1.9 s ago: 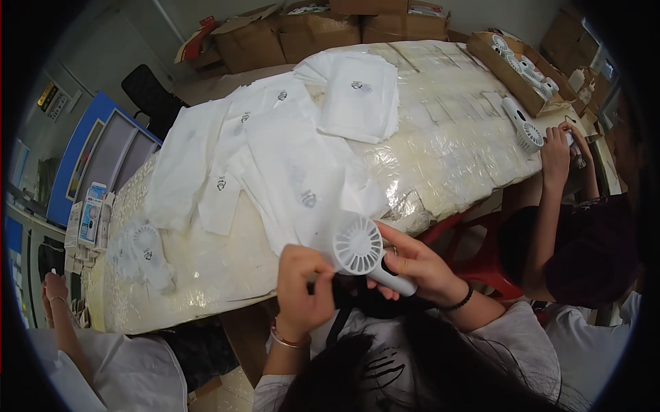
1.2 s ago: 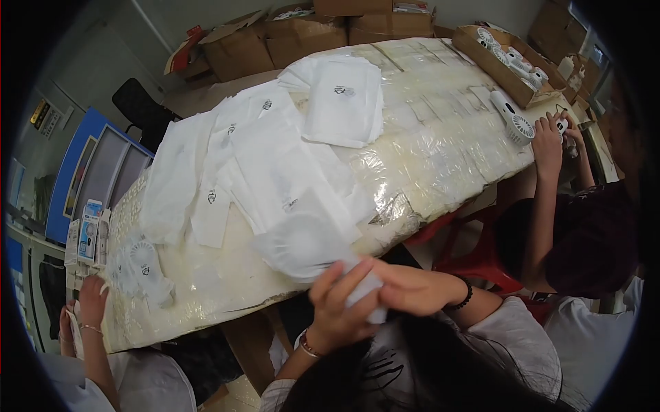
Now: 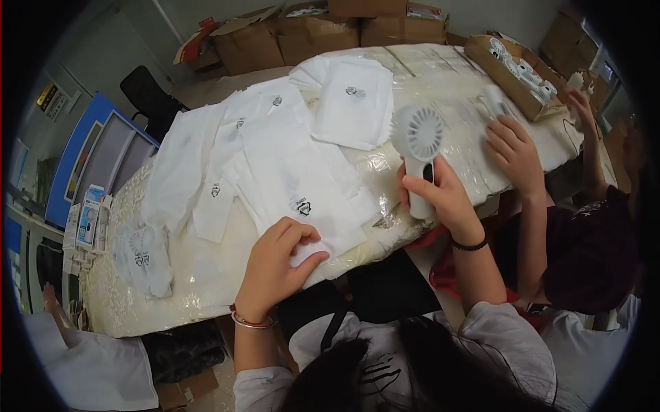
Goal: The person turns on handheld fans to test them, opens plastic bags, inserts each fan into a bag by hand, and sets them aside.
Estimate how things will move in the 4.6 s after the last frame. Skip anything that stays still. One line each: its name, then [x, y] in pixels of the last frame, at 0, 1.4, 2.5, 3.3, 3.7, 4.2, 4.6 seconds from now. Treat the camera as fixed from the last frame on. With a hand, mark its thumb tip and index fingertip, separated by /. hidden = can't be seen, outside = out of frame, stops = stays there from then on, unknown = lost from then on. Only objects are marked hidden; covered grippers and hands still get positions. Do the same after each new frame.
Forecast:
white handheld fan: [419, 154] [368, 272] [199, 255] [145, 259] stops
white handheld fan: [498, 105] [498, 105] [498, 105] [498, 105] [469, 114] [453, 150] [430, 147]
translucent white plastic bag: [299, 196] [329, 218] [209, 253] [147, 260] stops
translucent white plastic bag: [214, 200] [214, 200] [214, 200] [214, 200] [215, 221] [223, 247] [221, 243]
left hand: [322, 254]/[313, 240] [319, 265]/[314, 262] [239, 294]/[235, 279] [175, 267]/[169, 248] [220, 265]/[218, 256] [244, 289]/[234, 276] [252, 283]/[244, 278]
right hand: [408, 185]/[404, 168] [379, 277]/[351, 234] [359, 275]/[338, 258] [480, 124]/[470, 106] [474, 94]/[451, 82] [469, 141]/[456, 132] [424, 171]/[419, 146]

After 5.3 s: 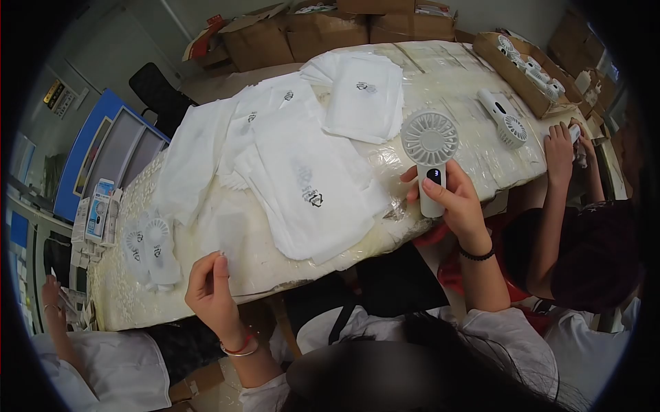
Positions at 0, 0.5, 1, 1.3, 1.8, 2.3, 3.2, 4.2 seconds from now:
white handheld fan: [431, 158] [418, 262] [402, 289] [408, 310] [398, 297] [394, 274] [376, 298] [418, 301]
translucent white plastic bag: [229, 229] [308, 258] [130, 258] [372, 221] [343, 220] [337, 218] [348, 216] [353, 220]
left hand: [221, 260]/[221, 257] [337, 261]/[333, 259] [128, 275]/[119, 267] [358, 258]/[359, 250] [368, 263]/[366, 259] [352, 275]/[350, 273] [362, 254]/[359, 252] [371, 258]/[368, 256]
right hand: [424, 182]/[416, 158] [437, 267]/[399, 210] [417, 292]/[381, 269] [422, 310]/[384, 267] [413, 301]/[373, 261] [408, 272]/[383, 240] [394, 310]/[373, 252] [433, 298]/[402, 260]

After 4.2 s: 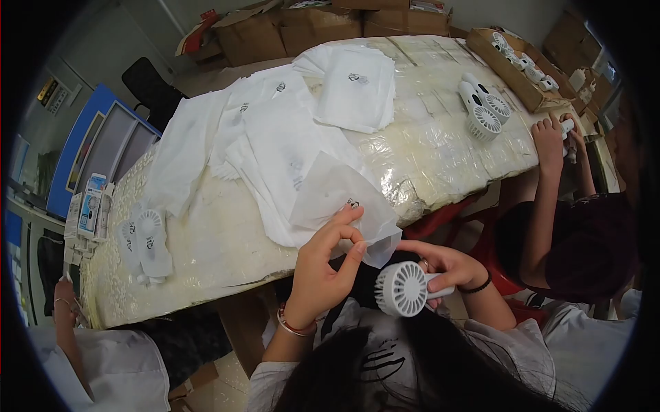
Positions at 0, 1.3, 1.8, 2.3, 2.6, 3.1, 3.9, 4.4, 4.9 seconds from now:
white handheld fan: [410, 288] [378, 267] [272, 212] [159, 235] stops
white handheld fan: [480, 113] [480, 113] [480, 113] [474, 125] [457, 134] [421, 132] [432, 150] [370, 252] [366, 256]
translucent white plastic bag: [343, 206] [310, 239] [272, 207] [159, 237] stops
translucent white plastic bag: hidden hidden hidden [310, 185] [310, 183] [311, 189] [299, 182] [312, 189] [323, 205]
left hand: [362, 246]/[359, 243] [380, 269]/[386, 261] [292, 268]/[288, 264] [176, 259]/[164, 247] [315, 251]/[316, 238] [328, 240]/[322, 236] [308, 226]/[304, 225] [327, 232]/[323, 230] [323, 244]/[317, 240]
right hand: [426, 286]/[393, 249] [399, 256]/[387, 205] [394, 235]/[373, 218] [484, 110]/[451, 98] [477, 134]/[459, 120] [413, 151]/[422, 132] [424, 176]/[428, 142] [390, 271]/[362, 214] [390, 259]/[353, 229]

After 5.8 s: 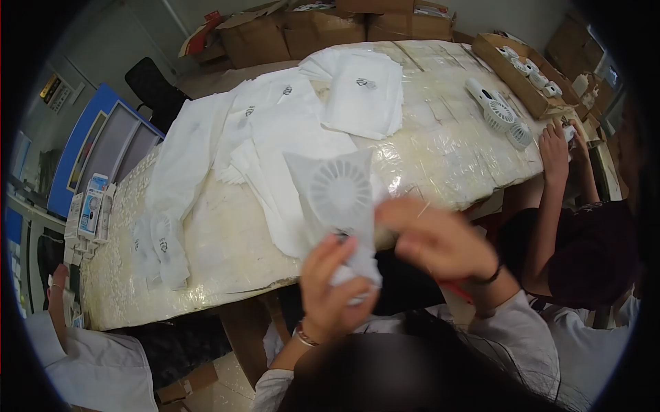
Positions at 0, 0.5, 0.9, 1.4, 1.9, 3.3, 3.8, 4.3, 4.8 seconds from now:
white handheld fan: [343, 216] [180, 233] stops
white handheld fan: [493, 107] [493, 107] [441, 162] [470, 133] [466, 138] [377, 262] [375, 247] [334, 212] [196, 223]
white handheld fan: [517, 129] [517, 129] [517, 129] [517, 129] [517, 129] [517, 129] [517, 129] [517, 129] [461, 111]
translucent white plastic bag: [338, 211] [178, 231] stops
translucent white plastic bag: hidden [305, 189] [306, 187] [306, 189] [304, 188] [315, 214] [337, 236] [331, 207] [194, 220]
left hand: [368, 280]/[360, 278] [203, 259]/[197, 251] [313, 244]/[313, 233] [321, 242]/[315, 231] [314, 229]/[311, 228] [350, 281]/[354, 279] [369, 263]/[376, 254] [366, 270]/[363, 264] [218, 256]/[219, 249]
right hand: [400, 250]/[383, 220] [456, 130]/[463, 110] [461, 166]/[445, 139] [457, 152]/[448, 128] [455, 155]/[447, 133] [385, 273]/[364, 235] [412, 240]/[398, 198] [387, 262]/[368, 210] [450, 120]/[456, 97]

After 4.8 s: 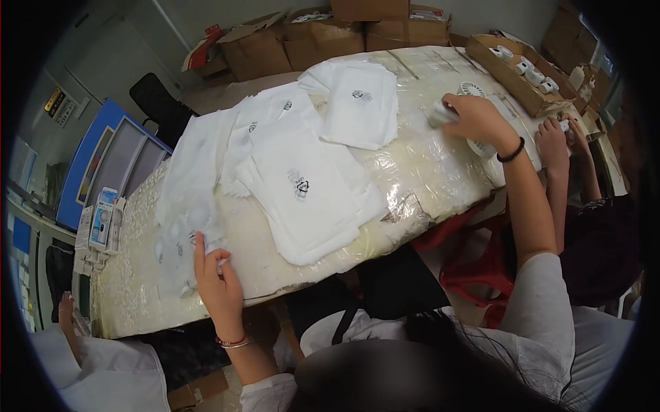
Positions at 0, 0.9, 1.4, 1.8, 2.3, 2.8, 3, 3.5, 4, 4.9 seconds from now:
white handheld fan: [454, 116] [407, 164] [405, 164] [414, 221] [382, 273] [380, 256] [372, 225] [224, 234] [179, 246] [179, 246]
white handheld fan: [477, 96] [477, 96] [477, 96] [477, 96] [477, 96] [477, 96] [477, 96] [477, 96] [473, 105] [436, 145]
translucent white plastic bag: [306, 190] [307, 192] [309, 188] [317, 210] [344, 223] [328, 240] [361, 209] [220, 229] [177, 245] [177, 245]
left hand: [226, 265]/[227, 258] [318, 233]/[313, 225] [310, 219]/[308, 217] [329, 252]/[325, 249] [344, 269]/[341, 265] [384, 278]/[391, 268] [405, 290]/[408, 276] [268, 263]/[248, 258] [210, 257]/[205, 249] [318, 236]/[309, 228]
right hand: [445, 126]/[449, 103] [414, 197]/[401, 172] [410, 195]/[400, 167] [442, 244]/[402, 204] [402, 270]/[372, 248] [399, 246]/[385, 213] [417, 234]/[396, 205] [440, 161]/[438, 137] [468, 115]/[479, 96] [434, 170]/[430, 136]

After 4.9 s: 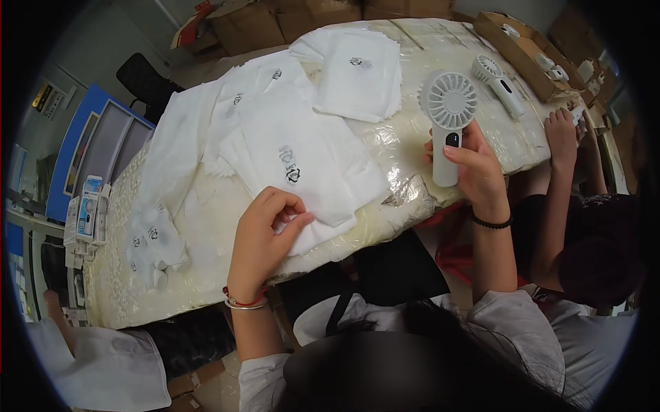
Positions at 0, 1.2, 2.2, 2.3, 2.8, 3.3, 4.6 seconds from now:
white handheld fan: [449, 121] [397, 293] [372, 248] [376, 243] [380, 205] [183, 222] [170, 228]
white handheld fan: [496, 81] [496, 81] [496, 81] [496, 81] [496, 81] [494, 77] [431, 122]
translucent white plastic bag: [296, 175] [328, 220] [307, 197] [319, 186] [371, 191] [181, 217] [168, 228]
left hand: [310, 220]/[300, 211] [345, 255]/[344, 251] [346, 260]/[350, 257] [355, 258]/[359, 257] [408, 270]/[403, 255] [206, 252]/[202, 236] [301, 216]/[297, 196]
right hand: [445, 149]/[440, 111] [426, 290]/[370, 241] [390, 245]/[377, 208] [407, 221]/[363, 221] [430, 226]/[406, 173] [487, 89]/[501, 80] [424, 150]/[416, 131]

